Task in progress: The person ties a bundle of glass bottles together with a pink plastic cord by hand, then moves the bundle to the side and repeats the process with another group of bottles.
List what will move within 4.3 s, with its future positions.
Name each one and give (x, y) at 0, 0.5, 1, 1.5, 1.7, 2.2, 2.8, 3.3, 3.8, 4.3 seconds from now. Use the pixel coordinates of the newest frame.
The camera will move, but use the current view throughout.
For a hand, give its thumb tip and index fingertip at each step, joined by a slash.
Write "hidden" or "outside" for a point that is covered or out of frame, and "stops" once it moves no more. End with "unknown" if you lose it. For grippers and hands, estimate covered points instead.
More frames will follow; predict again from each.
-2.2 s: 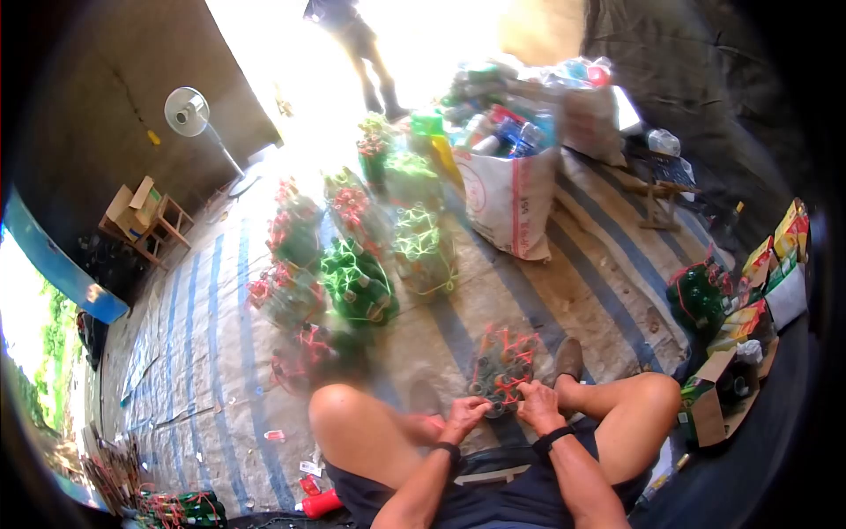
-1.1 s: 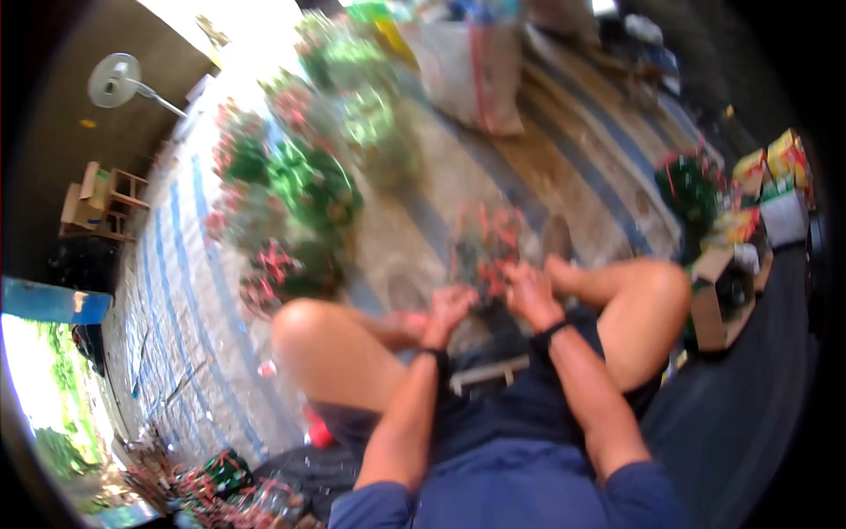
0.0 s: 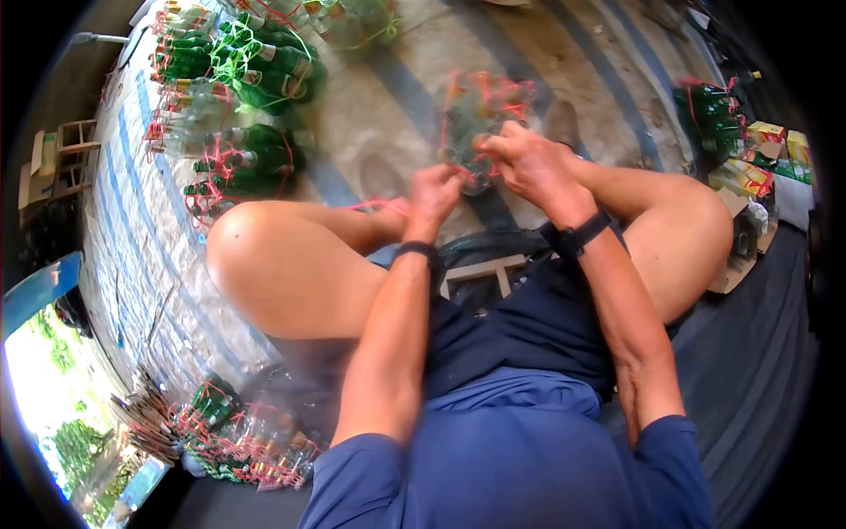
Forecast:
pink plastic cord: (471, 173) (457, 165) (455, 165) (464, 168) (472, 166) (476, 161) (476, 162) (475, 162) (469, 163) (462, 163)
left hand: (462, 172)/(467, 170) (462, 160)/(458, 162) (463, 162)/(458, 166) (474, 160)/(467, 167) (471, 160)/(466, 166) (467, 162)/(467, 167) (462, 164)/(466, 166) (464, 164)/(464, 166) (455, 167)/(460, 166) (444, 162)/(433, 143)
right hand: (501, 153)/(490, 142) (491, 168)/(467, 165) (488, 162)/(473, 162) (489, 162)/(486, 158) (496, 155)/(499, 150) (508, 131)/(516, 129) (504, 120)/(508, 121) (502, 120)/(503, 121) (503, 128)/(497, 133) (500, 129)/(499, 131)

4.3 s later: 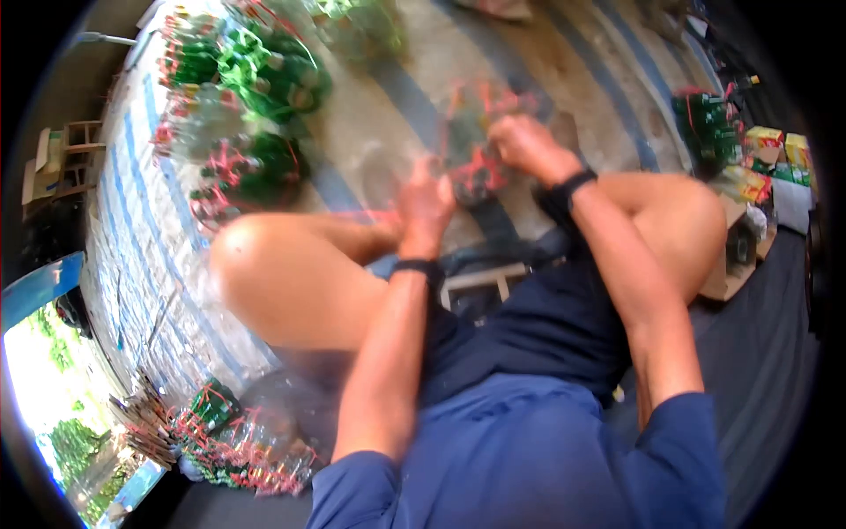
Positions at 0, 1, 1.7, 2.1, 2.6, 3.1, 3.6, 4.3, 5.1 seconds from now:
pink plastic cord: (463, 173) (451, 172) (452, 171) (452, 170) (452, 170) (449, 170) (449, 170) (456, 174) (481, 191)
left hand: (445, 172)/(435, 153) (448, 171)/(444, 151) (444, 171)/(442, 151) (443, 171)/(443, 151) (445, 173)/(442, 151) (447, 170)/(443, 151) (446, 169)/(443, 150) (455, 173)/(453, 160) (491, 193)/(490, 180)
right hand: (501, 140)/(499, 142) (461, 183)/(473, 158) (464, 184)/(476, 150) (465, 185)/(476, 153) (464, 186)/(475, 152) (466, 183)/(475, 151) (467, 184)/(475, 145) (483, 182)/(484, 159) (514, 182)/(502, 163)

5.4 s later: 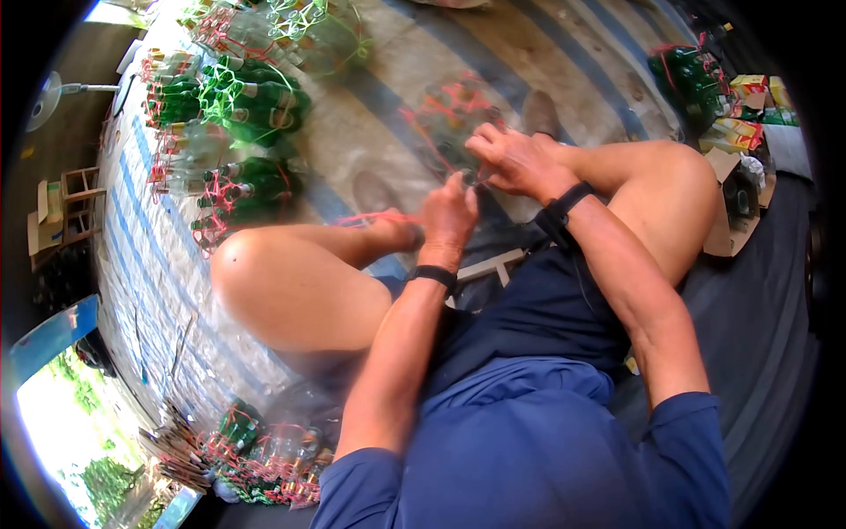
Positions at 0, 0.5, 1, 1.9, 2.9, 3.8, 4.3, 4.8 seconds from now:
pink plastic cord: (461, 181) (459, 179) (460, 167) (456, 146) (456, 173) stops
left hand: (473, 183)/(467, 170) (475, 180)/(466, 173) (472, 174)/(466, 178) (460, 160)/(456, 159) (456, 167)/(451, 163) (454, 177)/(450, 175) (458, 175)/(456, 176) (457, 171)/(456, 169)

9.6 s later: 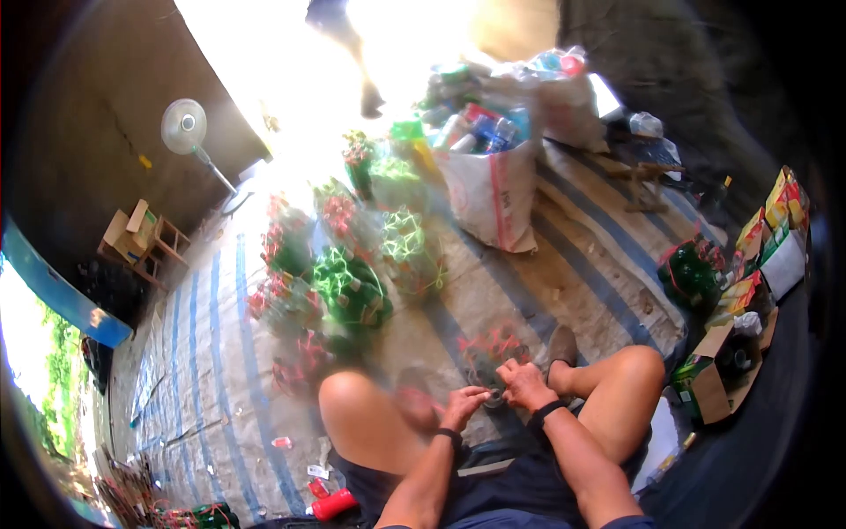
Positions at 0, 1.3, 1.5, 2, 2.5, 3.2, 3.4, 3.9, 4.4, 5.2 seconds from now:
right hand: (507, 390)/(503, 372) (508, 391)/(500, 373) (508, 390)/(499, 373) (508, 387)/(503, 377) (501, 391)/(495, 386) (501, 387)/(489, 385) (504, 389)/(490, 388) (497, 384)/(491, 386) (499, 385)/(497, 382) (508, 378)/(512, 374)

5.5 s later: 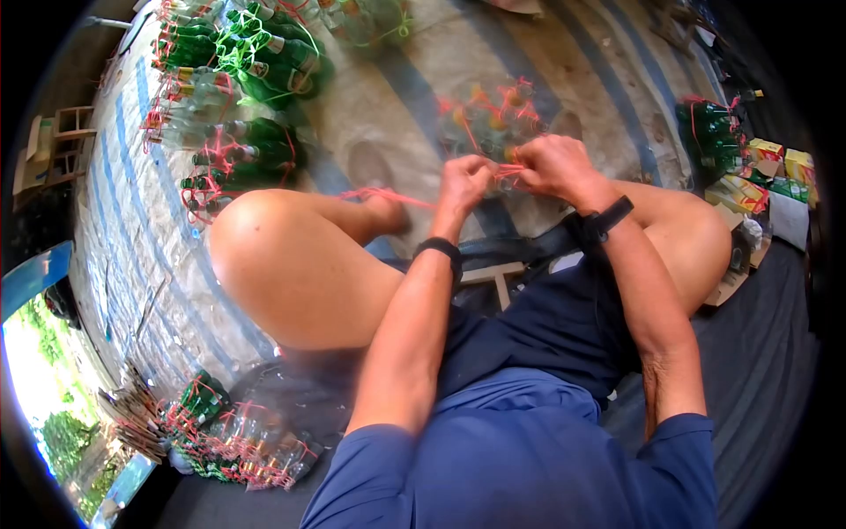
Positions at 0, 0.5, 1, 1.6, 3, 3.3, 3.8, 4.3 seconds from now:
left hand: (495, 162)/(495, 164) (495, 163)/(497, 165) (497, 163)/(497, 166) (496, 162)/(498, 165) (490, 164)/(494, 163) (484, 163)/(489, 163) (480, 162)/(484, 161) (476, 157)/(476, 154)
right hand: (528, 168)/(529, 165) (535, 159)/(543, 159) (538, 152)/(547, 150) (540, 142)/(544, 141) (536, 145)/(531, 134) (533, 145)/(530, 137) (535, 143)/(530, 144) (538, 147)/(530, 146)

